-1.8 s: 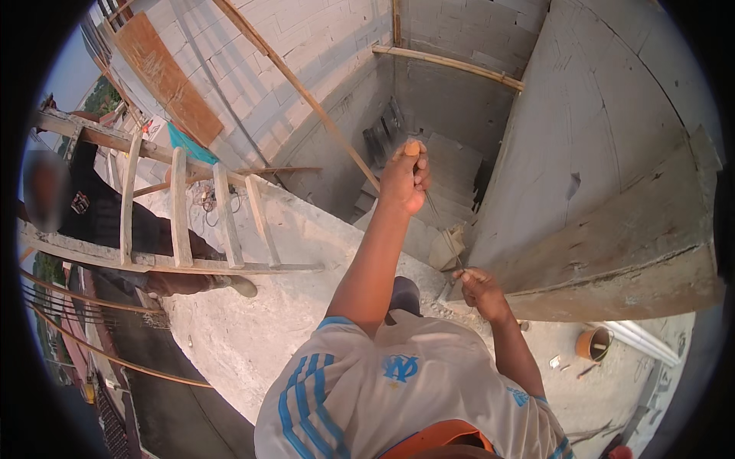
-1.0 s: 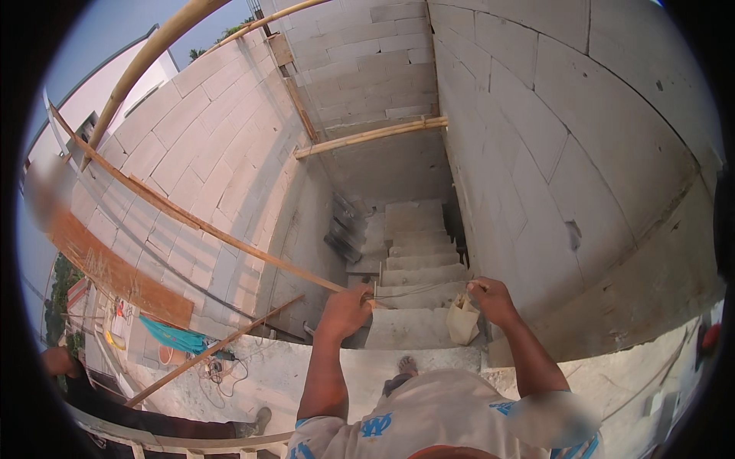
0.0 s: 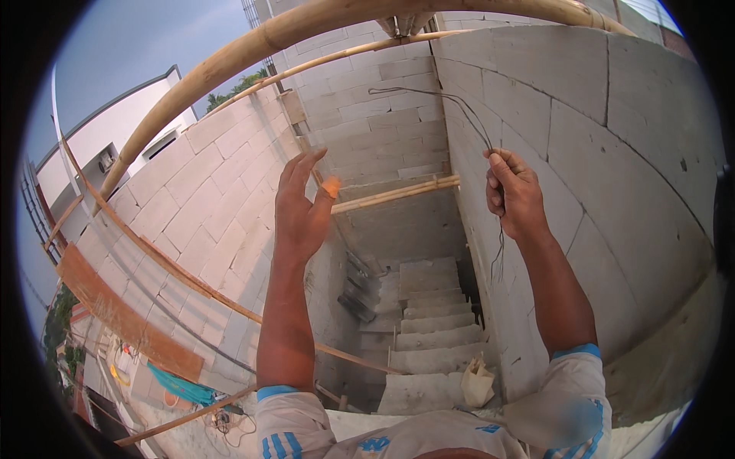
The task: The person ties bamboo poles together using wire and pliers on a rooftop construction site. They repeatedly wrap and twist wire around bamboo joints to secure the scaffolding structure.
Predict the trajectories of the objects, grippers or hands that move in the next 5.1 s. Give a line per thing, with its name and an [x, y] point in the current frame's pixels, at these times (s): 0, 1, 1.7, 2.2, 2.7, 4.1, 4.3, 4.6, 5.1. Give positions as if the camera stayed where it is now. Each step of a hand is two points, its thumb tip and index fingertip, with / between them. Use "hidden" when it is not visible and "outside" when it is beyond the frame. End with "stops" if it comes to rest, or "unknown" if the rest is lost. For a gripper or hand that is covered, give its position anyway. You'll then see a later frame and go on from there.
short folded dark tie wire: [488, 143] [439, 29] [400, 19] [430, 12] [417, 10] [412, 28] [398, 36] [409, 36] [415, 51]
left hand: [334, 180]/[323, 150] [277, 53]/[279, 40] [291, 10]/outside outside outside outside outside outside outside
right hand: [495, 155]/[486, 155] [434, 33]/[430, 34] outside/[391, 2] outside outside/[408, 5] outside/[401, 4] [401, 3]/[397, 12] outside/[397, 4] [402, 19]/[401, 32]

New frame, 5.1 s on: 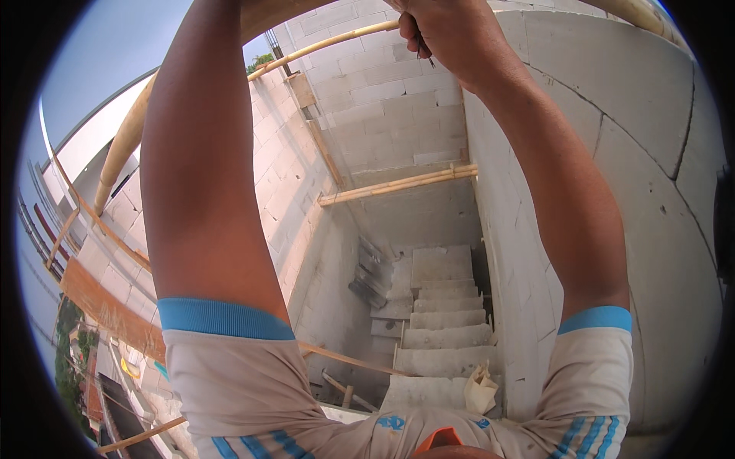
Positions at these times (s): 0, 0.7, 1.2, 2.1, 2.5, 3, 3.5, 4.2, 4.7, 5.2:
short folded dark tie wire: [421, 44] [461, 256] [439, 443] outside hidden hidden hidden hidden hidden hidden
left hand: outside [400, 200]/[406, 166] [437, 399]/[443, 403] outside unknown
right hand: outside/[399, 14] [464, 284]/[466, 287] outside outside unknown

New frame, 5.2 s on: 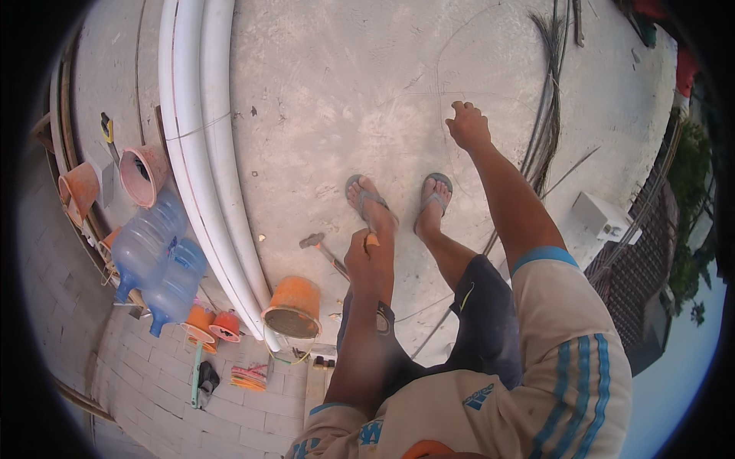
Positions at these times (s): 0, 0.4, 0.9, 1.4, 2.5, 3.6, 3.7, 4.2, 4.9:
short folded dark tie wire: [370, 227] [351, 236] [328, 248] [304, 260] [325, 457] outside outside outside outside
long thin tie wire: [440, 94] [439, 97] [408, 66] [278, 197] outside outside outside outside outside
left hand: [371, 238]/[371, 229] [381, 235]/[383, 227] [385, 233]/[387, 224] [279, 240]/[283, 230] outside/[325, 450] outside outside outside outside
right hand: [447, 121]/[457, 109] [443, 95]/[444, 94] [406, 69]/[411, 69] [290, 204]/[295, 196] outside outside outside outside outside

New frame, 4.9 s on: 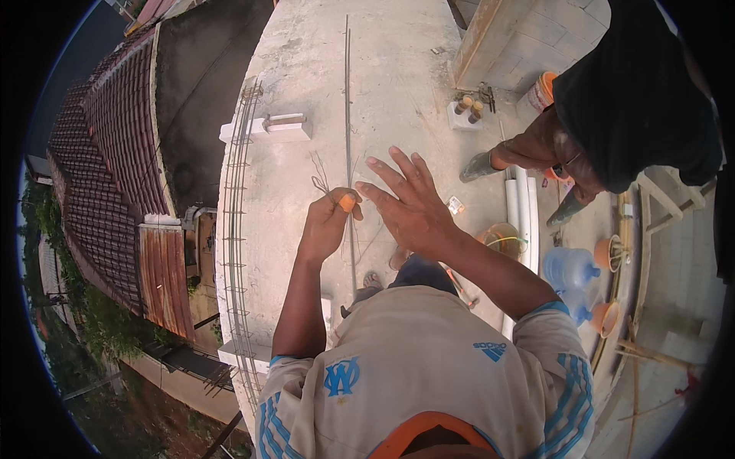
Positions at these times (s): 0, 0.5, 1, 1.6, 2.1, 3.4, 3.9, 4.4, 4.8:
short folded dark tie wire: [332, 197] [378, 143] [359, 71] [358, 40] outside outside outside outside outside
long thin tie wire: [353, 195] [404, 145] [383, 65] [396, 38] outside outside outside outside outside
left hand: [352, 193]/[359, 200] [388, 147]/[386, 157] [372, 76]/[372, 81] [364, 39]/[363, 45] outside outside outside outside outside
right hand: [390, 204]/[370, 186] [426, 141]/[426, 143] [395, 62]/[397, 64] [417, 39]/[417, 40] outside outside unknown

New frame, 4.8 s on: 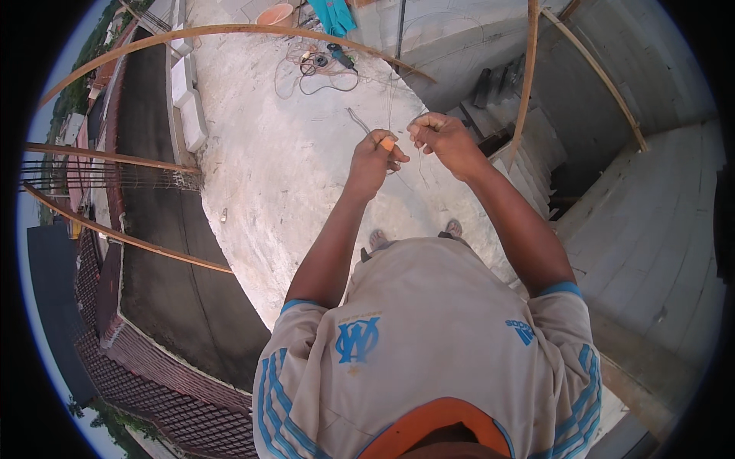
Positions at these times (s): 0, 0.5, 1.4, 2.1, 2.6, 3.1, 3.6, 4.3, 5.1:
short folded dark tie wire: [376, 140] [394, 152] [396, 196] [422, 190] [390, 148] [411, 138] [396, 134] [396, 131] [414, 123]
long thin tie wire: [392, 103] [415, 115] [473, 173] [429, 200] [465, 150] [444, 158] [470, 150] [454, 145] [466, 128]
left hand: [390, 138]/[397, 140] [403, 141]/[410, 146] [400, 211]/[396, 215] [419, 199]/[422, 204] [398, 150]/[401, 156] [434, 144]/[437, 144] [402, 134]/[415, 134] [403, 141]/[413, 132] [421, 133]/[431, 130]
right hand: [412, 129]/[413, 134] [425, 122]/[420, 126] [555, 115]/[557, 116] [435, 204]/[438, 202] [484, 171]/[482, 166] [450, 166]/[448, 160] [481, 163]/[482, 158] [463, 176]/[472, 178] [482, 159]/[483, 149]

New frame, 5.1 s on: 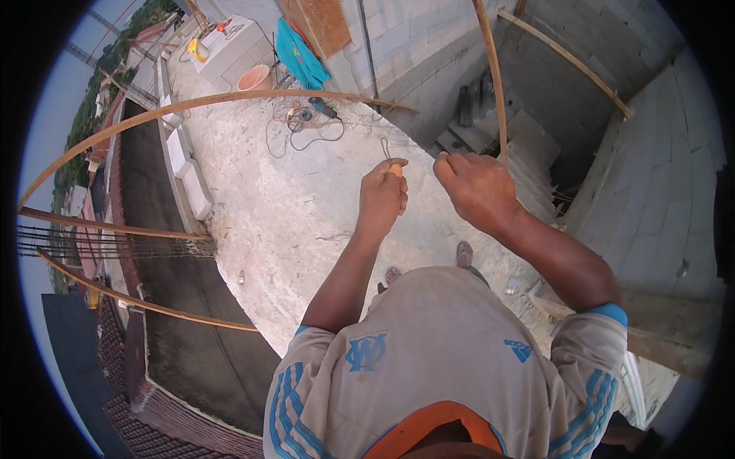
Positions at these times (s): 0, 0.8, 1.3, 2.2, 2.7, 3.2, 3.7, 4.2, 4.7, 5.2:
short folded dark tie wire: [389, 162] [400, 162] [407, 162] [413, 165] [412, 179] [389, 152] [403, 147] [380, 222] [365, 240] [437, 173]
long thin tie wire: [432, 156] [435, 154] [439, 156] [433, 161] [423, 169] [437, 147] [441, 147] [441, 152] [443, 157] [451, 173]
left hand: [398, 169]/[407, 165] [405, 169]/[414, 165] [410, 166]/[416, 161] [413, 173]/[413, 169] [420, 175]/[419, 176] [387, 156]/[390, 154] [403, 148]/[405, 146] [429, 154]/[429, 151] [427, 156]/[427, 151] [437, 172]/[441, 163]
right hand: [453, 179]/[451, 171] [456, 171]/[453, 163] [448, 162]/[446, 150] [429, 161]/[427, 161] [424, 169]/[424, 173] [450, 159]/[453, 152] [450, 157]/[454, 155] [446, 159]/[443, 151] [445, 157]/[438, 151] [448, 164]/[441, 157]

